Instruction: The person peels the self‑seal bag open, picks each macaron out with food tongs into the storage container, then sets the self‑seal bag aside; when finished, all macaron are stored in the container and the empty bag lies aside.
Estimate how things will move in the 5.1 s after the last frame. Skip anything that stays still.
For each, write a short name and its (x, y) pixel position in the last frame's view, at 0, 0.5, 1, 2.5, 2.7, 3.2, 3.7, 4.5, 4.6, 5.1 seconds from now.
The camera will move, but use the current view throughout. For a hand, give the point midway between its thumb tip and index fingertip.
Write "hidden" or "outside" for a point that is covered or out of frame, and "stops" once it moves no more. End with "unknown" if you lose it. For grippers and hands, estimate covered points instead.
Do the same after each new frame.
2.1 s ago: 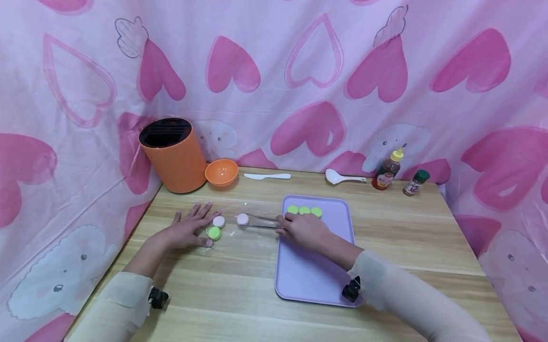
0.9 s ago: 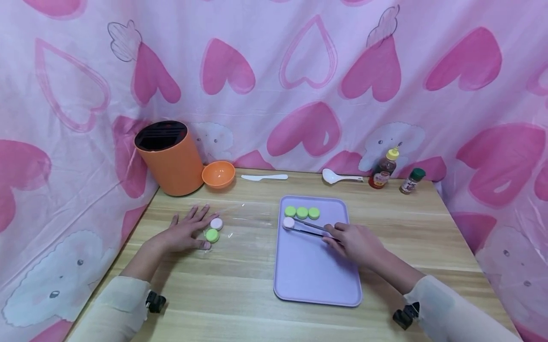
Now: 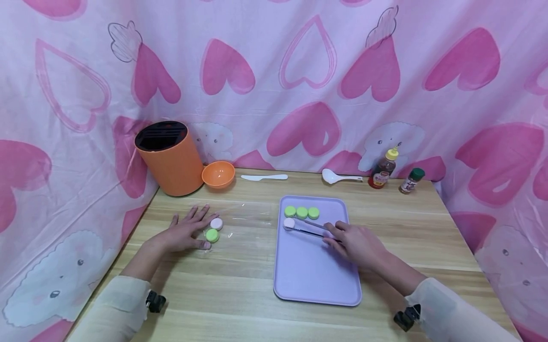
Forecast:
metal food tongs: (319, 231) (294, 233) (271, 235) (243, 236) (243, 236) (243, 237) (253, 237) (258, 233) (263, 232) (296, 228)
green macaron: (211, 236) (211, 236) (211, 236) (211, 236) (211, 236) (212, 234) (221, 234) (226, 230) (231, 228) (266, 220)
right hand: (325, 237) (302, 239) (279, 240) (252, 240) (252, 240) (253, 241) (261, 241) (265, 236) (270, 236) (305, 234)

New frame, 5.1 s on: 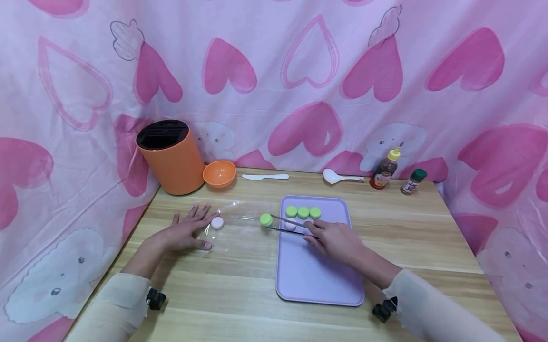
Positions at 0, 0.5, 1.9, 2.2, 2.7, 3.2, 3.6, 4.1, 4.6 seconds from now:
metal food tongs: (297, 228) (326, 233) (333, 236) (334, 238) (336, 237) (322, 233) (297, 231) (270, 231) (253, 226)
green macaron: (266, 219) (295, 220) (304, 223) stops
right hand: (305, 235) (335, 239) (342, 244) (344, 245) (346, 244) (330, 241) (306, 238) (278, 235) (261, 232)

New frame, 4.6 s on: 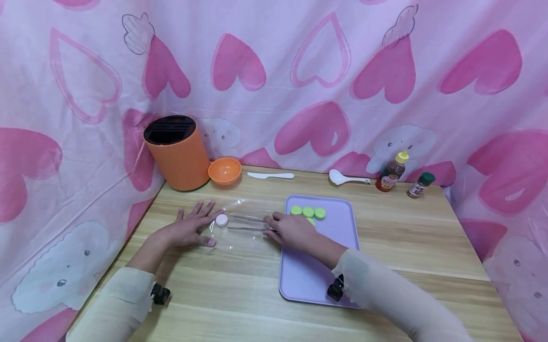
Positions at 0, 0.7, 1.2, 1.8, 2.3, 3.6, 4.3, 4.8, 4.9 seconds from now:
metal food tongs: (258, 224) (251, 224) (257, 223) (281, 221) (312, 223) (353, 235) (353, 236) (362, 237) (366, 237)
pale pink macaron: (222, 220) (221, 220) (227, 220) (252, 216) (281, 215) (323, 224) stops
right hand: (266, 231) (256, 228) (262, 228) (287, 226) (319, 228) (362, 244) (363, 243) (374, 245) (377, 246)

